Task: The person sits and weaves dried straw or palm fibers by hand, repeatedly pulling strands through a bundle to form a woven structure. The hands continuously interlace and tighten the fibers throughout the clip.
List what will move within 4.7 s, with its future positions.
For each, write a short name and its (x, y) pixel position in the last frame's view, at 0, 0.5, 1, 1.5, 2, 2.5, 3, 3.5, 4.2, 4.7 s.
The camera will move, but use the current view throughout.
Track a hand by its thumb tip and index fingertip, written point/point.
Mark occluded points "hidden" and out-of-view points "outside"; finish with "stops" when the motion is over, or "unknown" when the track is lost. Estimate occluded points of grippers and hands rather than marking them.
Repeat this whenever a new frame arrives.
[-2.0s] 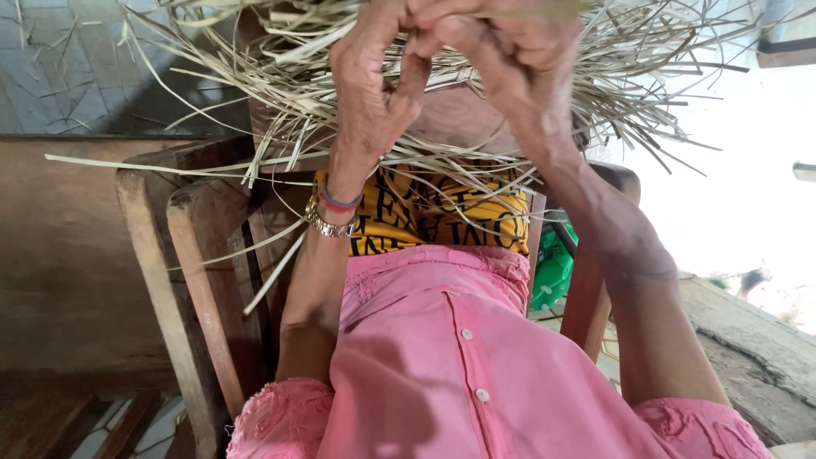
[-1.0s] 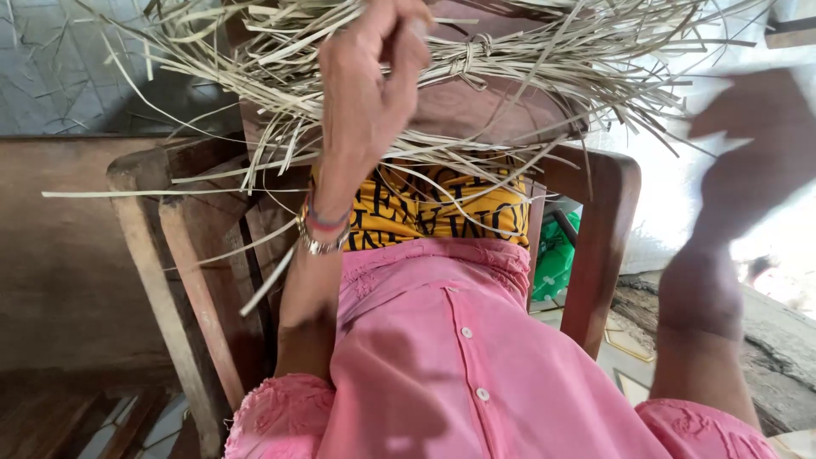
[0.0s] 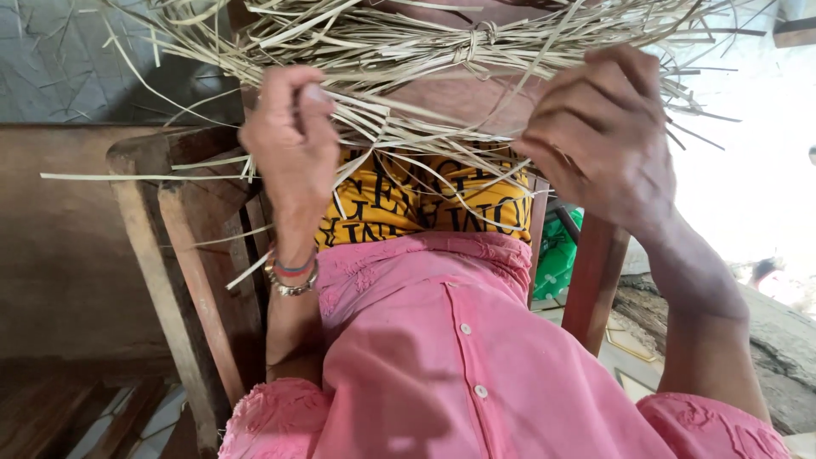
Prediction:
long dried straw strand: (421, 112) (503, 129) (504, 65) (429, 99) (417, 115) (415, 158) (412, 207) (410, 262) (414, 122) (418, 96)
left hand: (315, 91)/(328, 82) (275, 135)/(282, 111) (372, 145)/(376, 135) (355, 139)/(354, 142) (338, 156)/(342, 156) (304, 152)/(299, 133) (342, 153)/(339, 140) (458, 186)/(455, 177) (364, 146)/(361, 145) (366, 147)/(361, 138)
right hand: (502, 137)/(527, 136) (595, 101)/(575, 115) (444, 144)/(427, 134) (581, 49)/outside (437, 102)/(448, 110) unknown

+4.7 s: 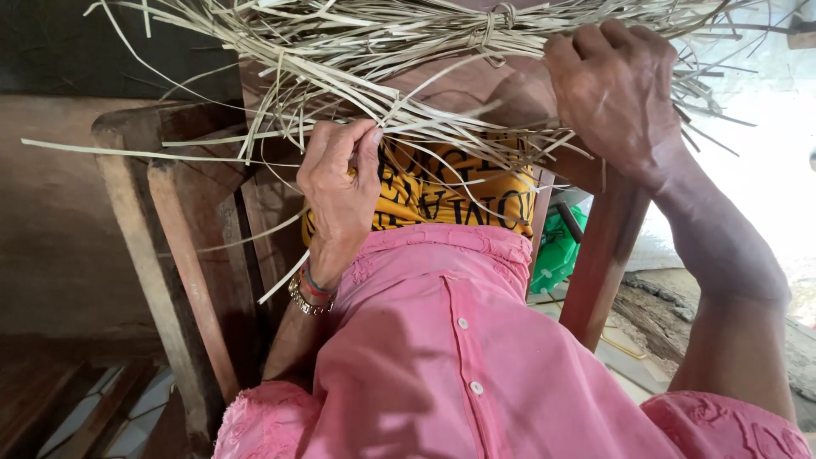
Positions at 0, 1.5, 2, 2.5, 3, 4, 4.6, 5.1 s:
left hand: (377, 131)/(372, 122) (381, 120)/(379, 122) (382, 119)/(380, 121) (378, 118)/(376, 120) (381, 118)/(378, 121) (376, 125)/(379, 120) (370, 118)/(375, 113) (368, 118)/(372, 116)
right hand: (571, 51)/(575, 67) (471, 75)/(471, 83) (459, 81)/(451, 83) (439, 89)/(446, 100) (431, 89)/(414, 79) (396, 114)/(391, 102) (403, 128)/(398, 130) (400, 129)/(404, 131)

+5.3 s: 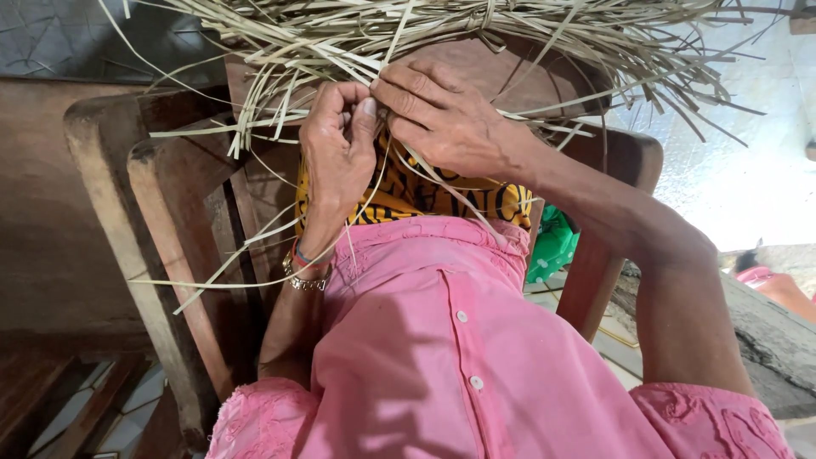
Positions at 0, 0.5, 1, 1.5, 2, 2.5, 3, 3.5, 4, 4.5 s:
partly woven straw piece: (377, 89) (384, 101) (391, 98) (398, 95) (390, 90) (392, 91) (400, 86) stops
left hand: (364, 103)/(368, 105) (366, 100)/(367, 103) (374, 101)/(376, 105) (397, 106)/(392, 102) (388, 106)/(386, 104) (380, 91)/(387, 88) (387, 99)/(392, 93) (398, 93)/(394, 86) (403, 92)/(395, 100) (387, 98)/(392, 101)
right hand: (397, 118)/(397, 117) (400, 131)/(414, 129) (401, 106)/(412, 103) (418, 102)/(416, 102) (398, 89)/(403, 82) (408, 106)/(409, 100) (416, 93)/(437, 77) (415, 85)/(419, 86) (429, 72)/(407, 56) (413, 81)/(417, 72)

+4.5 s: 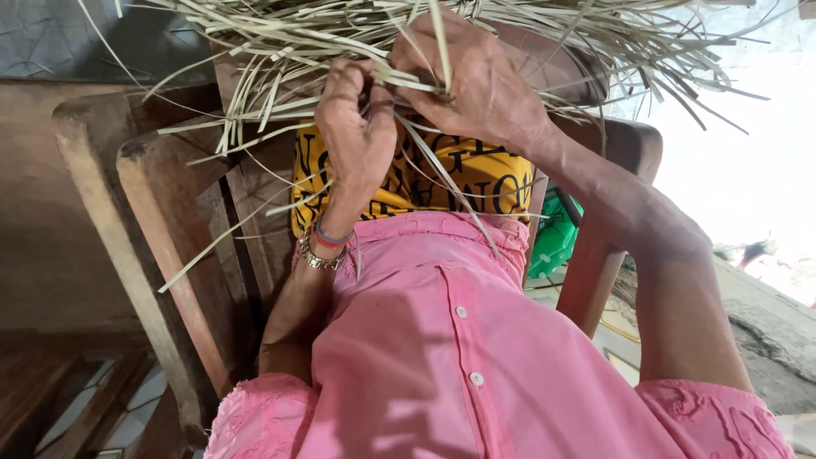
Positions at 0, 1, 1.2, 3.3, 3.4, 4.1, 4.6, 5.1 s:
partly woven straw piece: (386, 79) (386, 81) (387, 81) (398, 83) (404, 86) (397, 95) (401, 90) (394, 85)
left hand: (375, 93)/(379, 95) (374, 88)/(378, 78) (378, 81)/(380, 76) (380, 65)/(375, 86) (385, 68)/(379, 89) (324, 22)/(335, 37) (388, 92)/(375, 95) (374, 69)/(376, 77)
right hand: (396, 75)/(401, 65) (414, 81)/(416, 72) (418, 84)/(412, 70) unknown

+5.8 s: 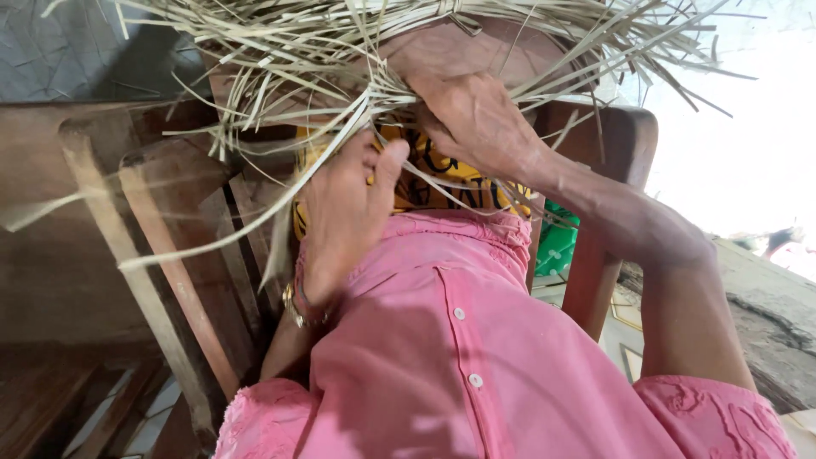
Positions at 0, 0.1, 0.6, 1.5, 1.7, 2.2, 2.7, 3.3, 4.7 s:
partly woven straw piece: (375, 94) (376, 99) (377, 138) (355, 95) (352, 101) (353, 110) (349, 117) (326, 109) (313, 103)
left hand: (397, 146)/(383, 143) (395, 137)/(393, 168) (363, 126)/(381, 33) outside/(48, 8) (183, 21)/(24, 72) (262, 239)/(179, 230) (402, 109)/(383, 60) (388, 85)/(380, 57) (372, 73)/(369, 54)
right hand: (435, 113)/(419, 98) (430, 125)/(412, 99) (400, 157)/(417, 164) (397, 105)/(392, 71) (385, 102)/(389, 58) (388, 102)/(393, 66) (399, 95)/(396, 80) outside unknown

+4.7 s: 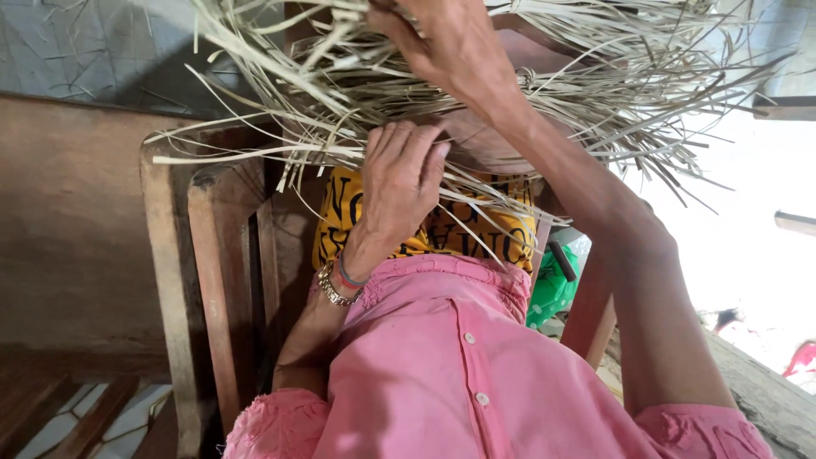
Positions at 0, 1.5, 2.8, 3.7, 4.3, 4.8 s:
partly woven straw piece: (389, 159) (410, 173) stops
thin dried straw strand: hidden (390, 119) (368, 122) (351, 111) outside outside
left hand: (444, 143)/(441, 127) (415, 137)/(421, 145) (396, 131)/(411, 125) (411, 120)/(419, 118) outside outside

